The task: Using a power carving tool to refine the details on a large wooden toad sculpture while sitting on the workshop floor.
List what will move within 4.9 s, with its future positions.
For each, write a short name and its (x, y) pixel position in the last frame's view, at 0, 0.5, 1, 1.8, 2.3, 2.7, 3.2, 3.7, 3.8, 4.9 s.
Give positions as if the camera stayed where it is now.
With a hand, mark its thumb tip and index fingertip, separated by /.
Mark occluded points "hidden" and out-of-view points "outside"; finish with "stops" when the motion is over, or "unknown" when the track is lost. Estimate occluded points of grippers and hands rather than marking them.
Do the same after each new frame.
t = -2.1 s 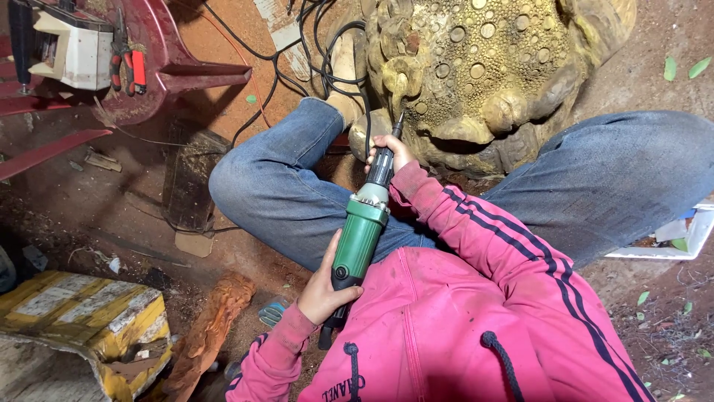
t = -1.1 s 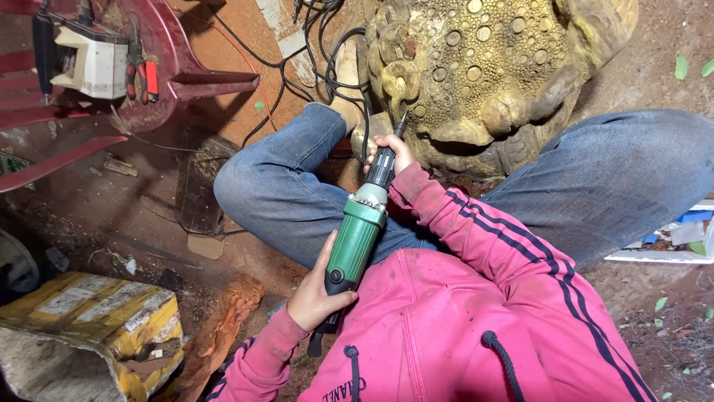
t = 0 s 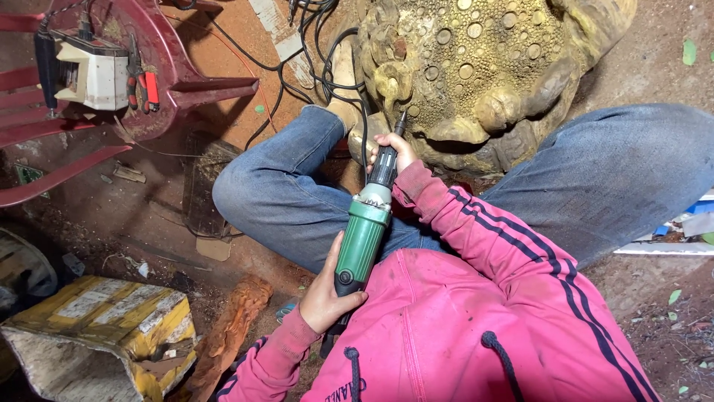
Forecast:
green and black die grinder: (365, 232) (364, 231) (363, 231) (356, 230) (354, 232) (352, 232) (350, 229) (354, 232) stops
left hand: (363, 298)/(340, 233) (363, 299)/(339, 234) (362, 296)/(339, 231) (361, 291)/(337, 222) (352, 296)/(332, 228) (346, 298)/(328, 231) (342, 295)/(327, 228) (349, 297)/(330, 231) (349, 296)/(330, 231) (341, 295)/(329, 232)

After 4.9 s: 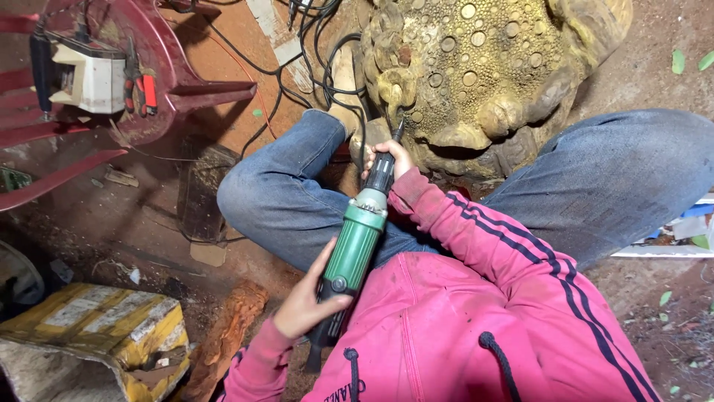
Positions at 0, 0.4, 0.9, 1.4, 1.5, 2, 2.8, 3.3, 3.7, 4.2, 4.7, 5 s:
green and black die grinder: (357, 240) (343, 230) (354, 222) (354, 217) (355, 217) (350, 220) (355, 220) (350, 219) (346, 221) stops
left hand: (347, 300)/(334, 236) (338, 277)/(313, 250) (366, 284)/(330, 252) (364, 282)/(328, 246) (366, 280)/(330, 245) (361, 285)/(326, 251) (365, 282)/(331, 251) (361, 279)/(326, 249) (357, 282)/(322, 250) stops
right hand: (379, 146)/(376, 148) (382, 137)/(375, 138) (382, 132)/(377, 134) (384, 129)/(378, 131) (384, 128)/(379, 131) (379, 131)/(373, 134) stops

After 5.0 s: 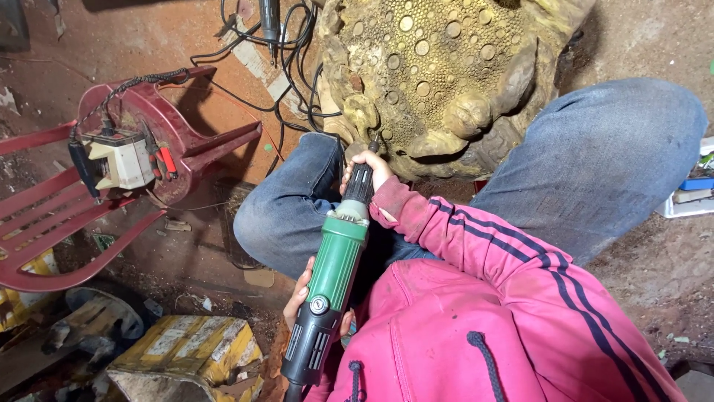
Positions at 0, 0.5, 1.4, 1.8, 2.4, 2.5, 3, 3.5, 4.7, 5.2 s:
green and black die grinder: (338, 254) (338, 252) (338, 251) (341, 249) (340, 250) (340, 251) (353, 247) (377, 249) (352, 267) (342, 266)
left hand: (352, 312)/(309, 292) (352, 311)/(309, 289) (353, 310)/(308, 289) (355, 307)/(311, 288) (353, 309)/(310, 289) (352, 310)/(309, 290) (348, 311)/(299, 291) (360, 250)/(354, 228) (346, 338)/(311, 311) (352, 335)/(303, 306)
right hand: (358, 157)/(353, 161) (359, 156)/(355, 161) (359, 155)/(354, 160) (359, 155)/(355, 159) (360, 156)/(356, 161) (360, 158)/(356, 162) (379, 152)/(378, 155) (414, 150)/(405, 146) (367, 139)/(355, 138) (370, 148)/(363, 150)

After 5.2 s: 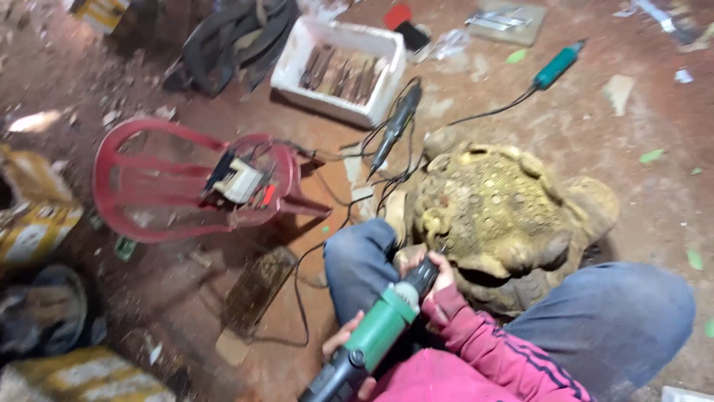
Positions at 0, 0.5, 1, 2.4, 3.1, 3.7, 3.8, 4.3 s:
green and black die grinder: (379, 327) (402, 325) stops
left hand: (376, 381)/(349, 335) (406, 381)/(371, 344) (403, 378)/(372, 341) (397, 367)/(368, 330) (400, 367)/(371, 331) (399, 364)/(370, 328) (399, 363)/(371, 327) (401, 371)/(369, 337)

